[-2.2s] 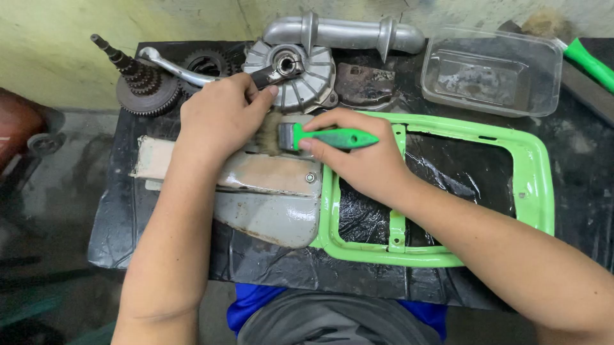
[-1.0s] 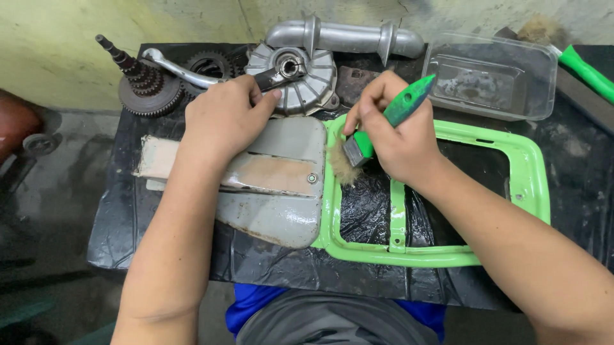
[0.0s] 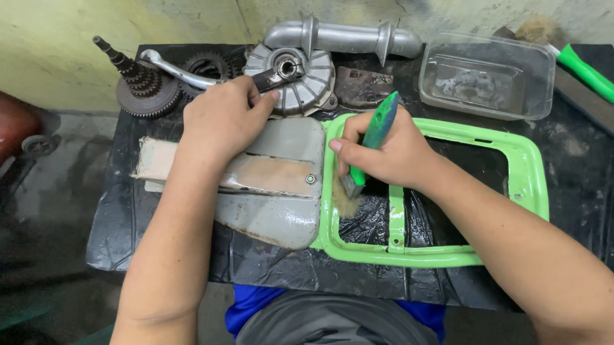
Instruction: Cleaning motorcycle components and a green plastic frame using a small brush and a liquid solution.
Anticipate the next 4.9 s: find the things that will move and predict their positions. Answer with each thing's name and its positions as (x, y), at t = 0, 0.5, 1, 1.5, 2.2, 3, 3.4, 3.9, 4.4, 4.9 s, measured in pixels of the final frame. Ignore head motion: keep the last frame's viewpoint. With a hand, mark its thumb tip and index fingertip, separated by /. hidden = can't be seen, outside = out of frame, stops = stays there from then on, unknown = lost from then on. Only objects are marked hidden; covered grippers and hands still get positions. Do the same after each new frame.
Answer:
green-handled paintbrush: (367, 153) (360, 162) (363, 160) (365, 155) (361, 158) (378, 129) (368, 126) (366, 124) (465, 110) (465, 102)
left hand: (270, 94)/(254, 109) (269, 93)/(255, 110) (270, 93)/(254, 110) (270, 94)/(254, 109) (270, 94)/(254, 110) (270, 95)/(254, 110) (271, 94)/(254, 110) (272, 96)/(255, 113) (295, 116)/(276, 116) (310, 125)/(297, 132)
right hand: (326, 146)/(343, 167) (328, 159)/(342, 178) (330, 155)/(346, 173) (328, 141)/(343, 164) (328, 153)/(339, 172) (352, 96)/(355, 127) (339, 127)/(350, 133) (346, 140)/(349, 139) (425, 125)/(426, 97) (434, 121)/(441, 96)

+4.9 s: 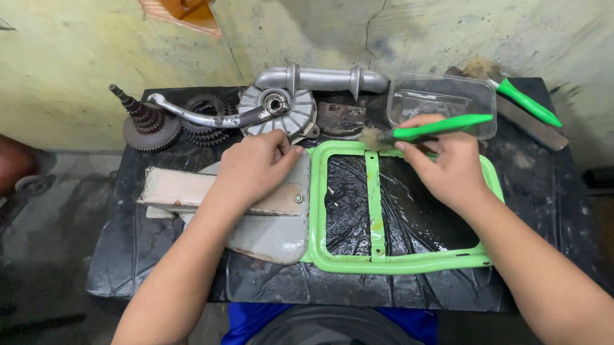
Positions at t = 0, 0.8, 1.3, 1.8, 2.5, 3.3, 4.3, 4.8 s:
green-handled paintbrush: (425, 129) (390, 170) (389, 167) (392, 174) (411, 157) (422, 156) (442, 150) (462, 144)
right hand: (401, 146)/(405, 125) (384, 199)/(373, 178) (384, 198)/(381, 183) (389, 207)/(382, 190) (393, 174)/(397, 163) (393, 164)/(391, 144) (412, 157)/(410, 138) (458, 157)/(467, 140)

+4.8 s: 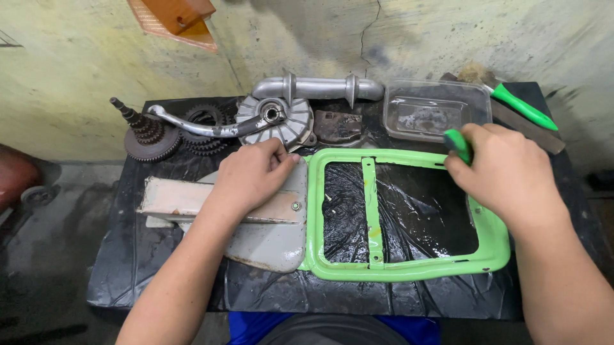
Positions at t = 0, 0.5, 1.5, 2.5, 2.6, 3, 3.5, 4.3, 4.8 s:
green-handled paintbrush: (459, 148) (478, 147) (513, 166) (530, 152) (530, 164) (525, 164) (511, 137) (462, 128) (425, 139)
right hand: (454, 160)/(463, 144) (458, 156)/(444, 141) (485, 184)/(474, 184) (502, 175)/(480, 157) (507, 189)/(483, 179) (503, 191)/(478, 181) (474, 155)/(460, 150) (422, 140)/(441, 125) (418, 140)/(409, 133)

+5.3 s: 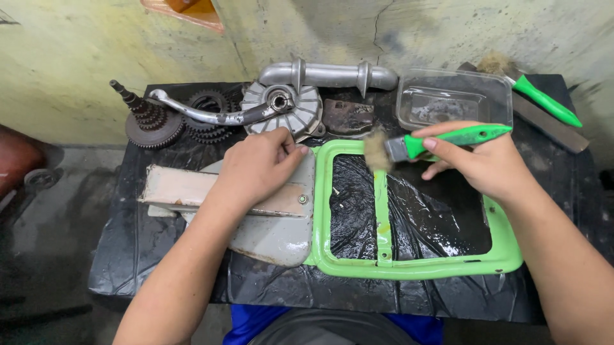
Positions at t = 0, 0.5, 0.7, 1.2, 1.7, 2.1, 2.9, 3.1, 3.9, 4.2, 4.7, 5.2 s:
green-handled paintbrush: (435, 142) (471, 134) (449, 138) (455, 129) (428, 145) (419, 167) (426, 191) (422, 199) (399, 221) (399, 221) (386, 196) (384, 191)
left hand: (305, 152)/(289, 160) (305, 152)/(290, 160) (305, 152)/(290, 161) (305, 152)/(289, 161) (305, 152)/(289, 160) (305, 152)/(290, 161) (305, 152)/(289, 161) (305, 153)/(288, 161) (305, 152)/(290, 160) (304, 152)/(289, 159) (302, 152)/(289, 159) (287, 135)/(282, 147)
right hand: (428, 145)/(416, 136) (462, 125)/(461, 135) (438, 131)/(436, 136) (446, 122)/(441, 125) (419, 149)/(409, 140) (414, 171)/(402, 164) (423, 194)/(409, 192) (421, 201)/(409, 201) (399, 232)/(383, 224) (391, 229)/(386, 229) (383, 199)/(371, 191) (377, 195)/(365, 185)

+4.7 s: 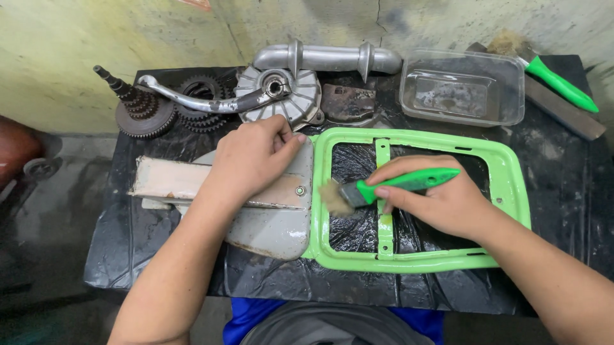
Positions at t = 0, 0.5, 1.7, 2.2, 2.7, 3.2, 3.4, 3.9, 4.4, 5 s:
green-handled paintbrush: (387, 187) (385, 182) (312, 144) (270, 154) (278, 169) (267, 183) (254, 195) (250, 194) (244, 189) (241, 203)
left hand: (298, 141)/(286, 148) (282, 123)/(278, 135) (201, 118)/(194, 138) (201, 118)/(196, 135) stops
right hand: (383, 190)/(371, 182) (377, 186)/(365, 176) (299, 143)/(298, 144) (272, 159)/(261, 148) (273, 171)/(270, 164) (265, 183)/(257, 177) (259, 204)/(248, 194) (255, 209)/(245, 188) (251, 210)/(241, 182) (249, 222)/(238, 199)

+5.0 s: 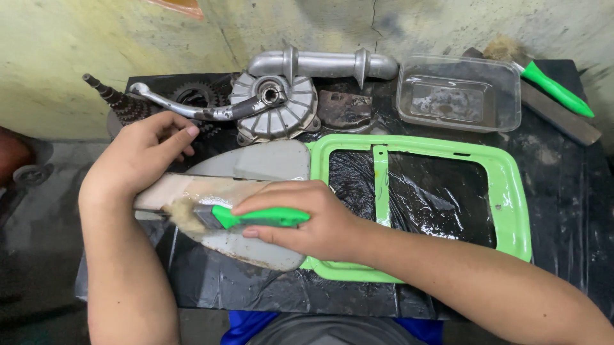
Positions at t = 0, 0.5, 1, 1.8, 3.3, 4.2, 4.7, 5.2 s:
green-handled paintbrush: (238, 218) (265, 249) (279, 234) (259, 241) (322, 177) (343, 161) (343, 160) (345, 138)
right hand: (246, 237)/(235, 214) (279, 257)/(262, 257) (294, 238)/(277, 243) (250, 242)/(247, 234) (315, 158)/(317, 177) (337, 140)/(337, 160) (337, 135)/(336, 157) (340, 116)/(340, 137)

